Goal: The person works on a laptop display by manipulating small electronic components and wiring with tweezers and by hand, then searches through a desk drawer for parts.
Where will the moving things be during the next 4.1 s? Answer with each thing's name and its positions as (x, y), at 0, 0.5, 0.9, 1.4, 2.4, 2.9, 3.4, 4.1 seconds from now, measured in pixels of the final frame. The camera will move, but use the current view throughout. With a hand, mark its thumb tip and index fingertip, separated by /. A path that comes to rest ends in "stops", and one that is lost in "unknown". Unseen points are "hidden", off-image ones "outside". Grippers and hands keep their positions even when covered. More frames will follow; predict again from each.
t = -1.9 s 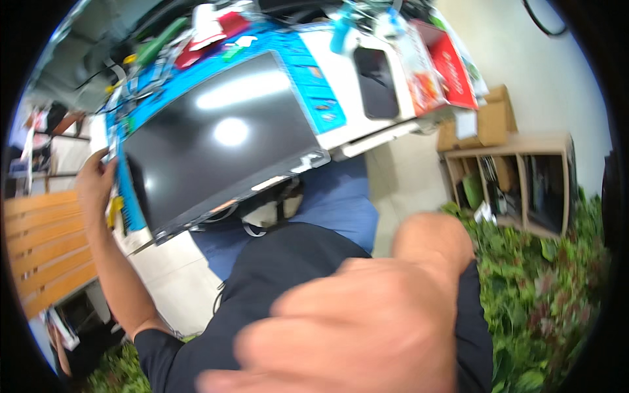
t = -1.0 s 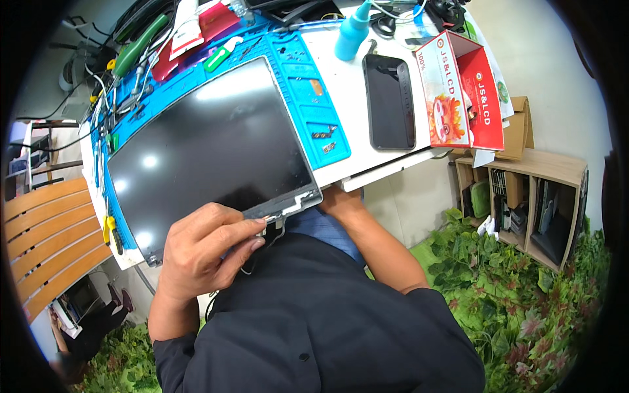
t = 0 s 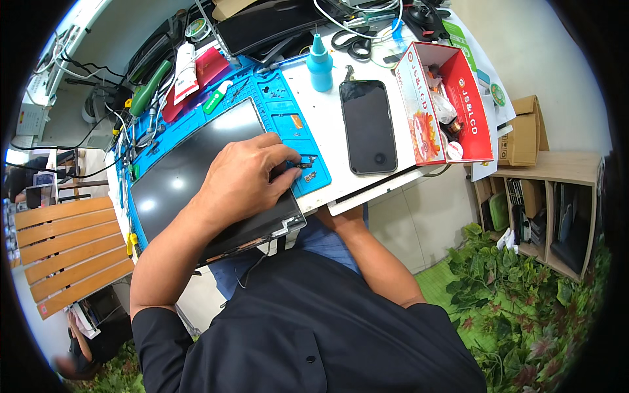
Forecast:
small black flex-cable component: (304, 164) (307, 162) (296, 150) (277, 138) (303, 161) stops
left hand: (293, 173)/(293, 161) (297, 171)/(297, 162) (288, 151)/(287, 160) (264, 134)/(276, 148) (297, 170)/(295, 161) (303, 183)/(301, 176) (299, 190)/(307, 183) (289, 200)/(311, 185)
right hand: (306, 192)/(313, 173) (308, 193)/(314, 172) (309, 190)/(315, 170) (307, 191)/(314, 168) (309, 188)/(315, 166) (309, 190)/(314, 172) (310, 187)/(314, 168) (318, 205)/(324, 184)

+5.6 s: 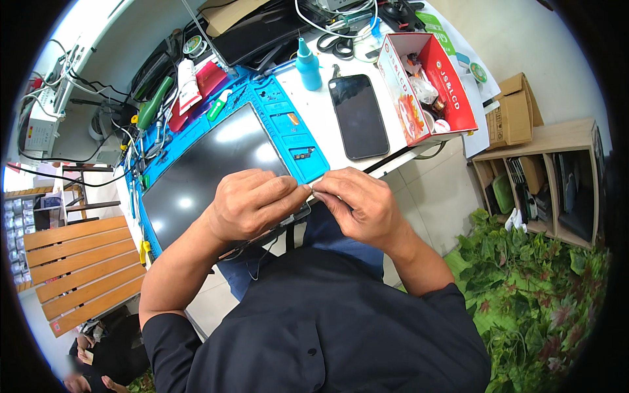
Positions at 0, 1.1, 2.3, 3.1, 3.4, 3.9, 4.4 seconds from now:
tiny silver and copper component: (310, 187) (310, 168) (308, 163) stops
left hand: (294, 199)/(305, 189) (302, 171)/(298, 165) (217, 243)/(215, 235) (207, 274)/(193, 261) (180, 283)/(169, 273) (165, 297)/(155, 291) (147, 295)/(139, 290)
right hand: (320, 195)/(318, 184) (334, 182)/(333, 177) (332, 209)/(331, 207) (324, 240)/(334, 240) (361, 230)/(370, 231) (354, 217)/(363, 219) (360, 208)/(366, 209)

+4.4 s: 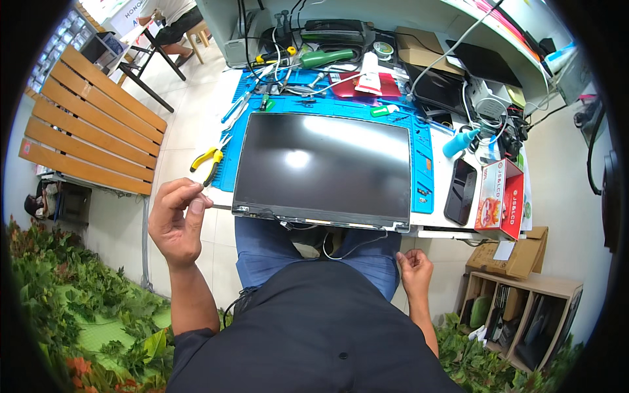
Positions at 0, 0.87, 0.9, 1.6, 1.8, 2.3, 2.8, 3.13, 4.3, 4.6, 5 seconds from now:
white desk drawer: hidden hidden hidden (330, 235) (330, 227) (307, 249) (300, 278) (299, 277) (301, 267) stops
white round plastic jar: hidden hidden hidden hidden hidden hidden (280, 268) (280, 268) (253, 244) (252, 244) (252, 275)
flat white screen packet with blue label: hidden hidden hidden hidden hidden (357, 242) (357, 242) (357, 242) (368, 240) (361, 251) (353, 269)
left hand: (198, 200)/(196, 187) (166, 172)/(168, 165) (166, 172)/(167, 164) (298, 254)/(302, 232) (302, 246)/(308, 224) (309, 282)/(303, 265) (299, 347)/(300, 319) (288, 355)/(293, 324) (250, 254)/(268, 228) (251, 257)/(262, 222) (249, 284)/(269, 256)
right hand: (400, 255)/(404, 258) (380, 231)/(388, 220) (382, 230)/(389, 218) (379, 245)/(387, 243) (382, 240)/(388, 237) (399, 267)/(400, 262) (364, 310)/(368, 315) (361, 316)/(365, 319) (367, 274)/(369, 262) (357, 280)/(358, 276) (347, 306)/(347, 283)

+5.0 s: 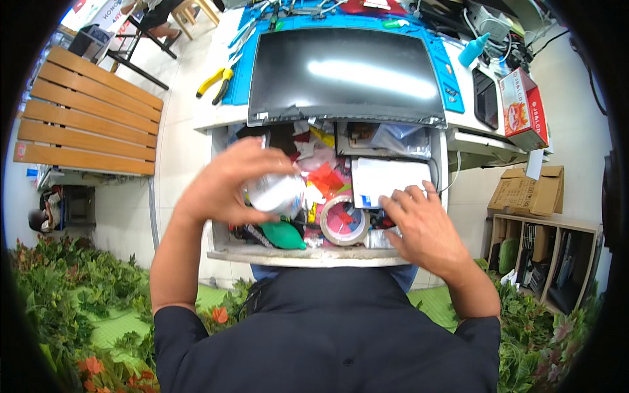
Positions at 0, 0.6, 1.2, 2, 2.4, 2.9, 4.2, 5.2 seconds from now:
white round plastic jar: (275, 194) (302, 205) stops
flat white screen packet with blue label: (391, 183) (403, 200) (403, 200) (403, 200) (399, 197) (390, 233) (409, 233) (409, 233)
bluish anti-static plastic bag: (401, 139) (401, 139) (393, 141) (391, 149) (351, 140) (370, 150) (332, 159) (375, 158)
phone frame holding small parts: (359, 140) (359, 140) (359, 155) (354, 159) (352, 160) hidden (376, 165) (372, 158)
left hand: (272, 214)/(294, 168) (343, 155)/(323, 143) (328, 168)/(315, 135) (350, 182)/(376, 150) (319, 150)/(317, 136) (332, 179)/(359, 135) (301, 195)/(321, 148) (349, 187)/(374, 140)
right hand: (390, 231)/(386, 200) (435, 161)/(434, 145) (407, 159)/(408, 136) (374, 198)/(360, 175) (395, 204)/(392, 183) (377, 234)/(373, 216) (397, 182)/(390, 171) (390, 186)/(385, 183)

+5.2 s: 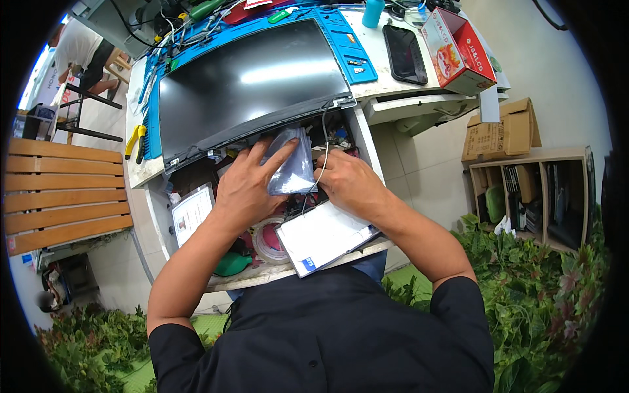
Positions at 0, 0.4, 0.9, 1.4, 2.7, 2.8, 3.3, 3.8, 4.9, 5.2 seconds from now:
bluish anti-static plastic bag: (289, 164) (245, 176) (220, 192) (260, 179) (248, 219) (248, 219) (247, 219) (249, 213) (250, 216) (251, 183)
cream masking tape roll: hidden (259, 183) (232, 202) hidden hidden hidden hidden hidden hidden hidden
phone frame holding small parts: (289, 164) (286, 162) (275, 169) (290, 166) (284, 216) (285, 216) (285, 215) (285, 208) (287, 210) (285, 164)
left hand: (283, 195)/(288, 143) (260, 215)/(248, 146) (233, 236)/(230, 167) (256, 212)/(257, 153) (242, 256)/(256, 195) (243, 256)/(256, 196) (243, 255)/(256, 195) (239, 249)/(252, 189) (240, 246)/(256, 184) (249, 216)/(250, 152)
right hand: (326, 181)/(320, 180) (325, 181)/(319, 180) (326, 180)/(314, 175) (326, 188)/(315, 184) (325, 129)/(324, 127) (330, 133)/(327, 130) (326, 161)/(324, 159) (329, 170)/(319, 170) (321, 154)/(313, 131) (341, 178)/(341, 172)

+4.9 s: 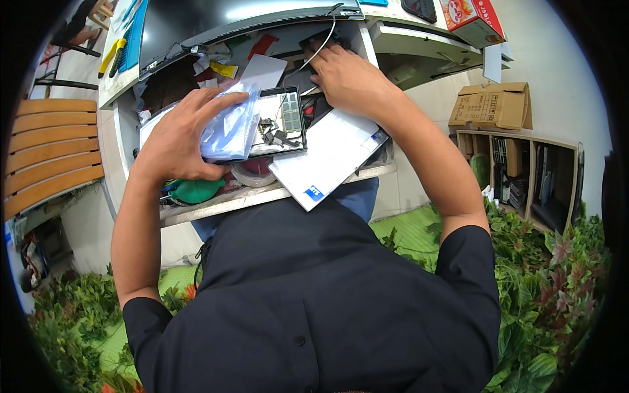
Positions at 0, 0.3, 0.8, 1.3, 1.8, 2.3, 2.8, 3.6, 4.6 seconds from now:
flat white screen packet with blue label: (327, 157) (327, 157) (323, 159) (323, 158) (318, 157) (313, 153) (295, 81) (289, 80) (289, 80)
bluish anti-static plastic bag: (230, 124) (236, 85) (290, 60) (294, 54) (287, 50) stops
phone frame holding small parts: (273, 123) (276, 72) (322, 58) (326, 50) (328, 51) hidden hidden hidden hidden
printed card in clear sleeve: (153, 128) (153, 128) (153, 128) (153, 128) (153, 128) (174, 113) (172, 118) (186, 92) (201, 106)
left hand: (213, 168)/(240, 93) (228, 132)/(237, 58) (272, 102)/(283, 41) (279, 89)/(281, 36) (249, 90)/(267, 57) (196, 158)/(185, 93) (193, 155)/(164, 101) (201, 120)/(160, 85) (207, 111)/(189, 81)
right hand: (315, 74)/(308, 51) (336, 99)/(335, 94) (336, 137)/(337, 119) (335, 142)/(337, 118) (336, 140)/(337, 115) (336, 197)/(320, 120) (317, 128)/(321, 70) (276, 168)/(263, 141) (225, 127)/(191, 72)

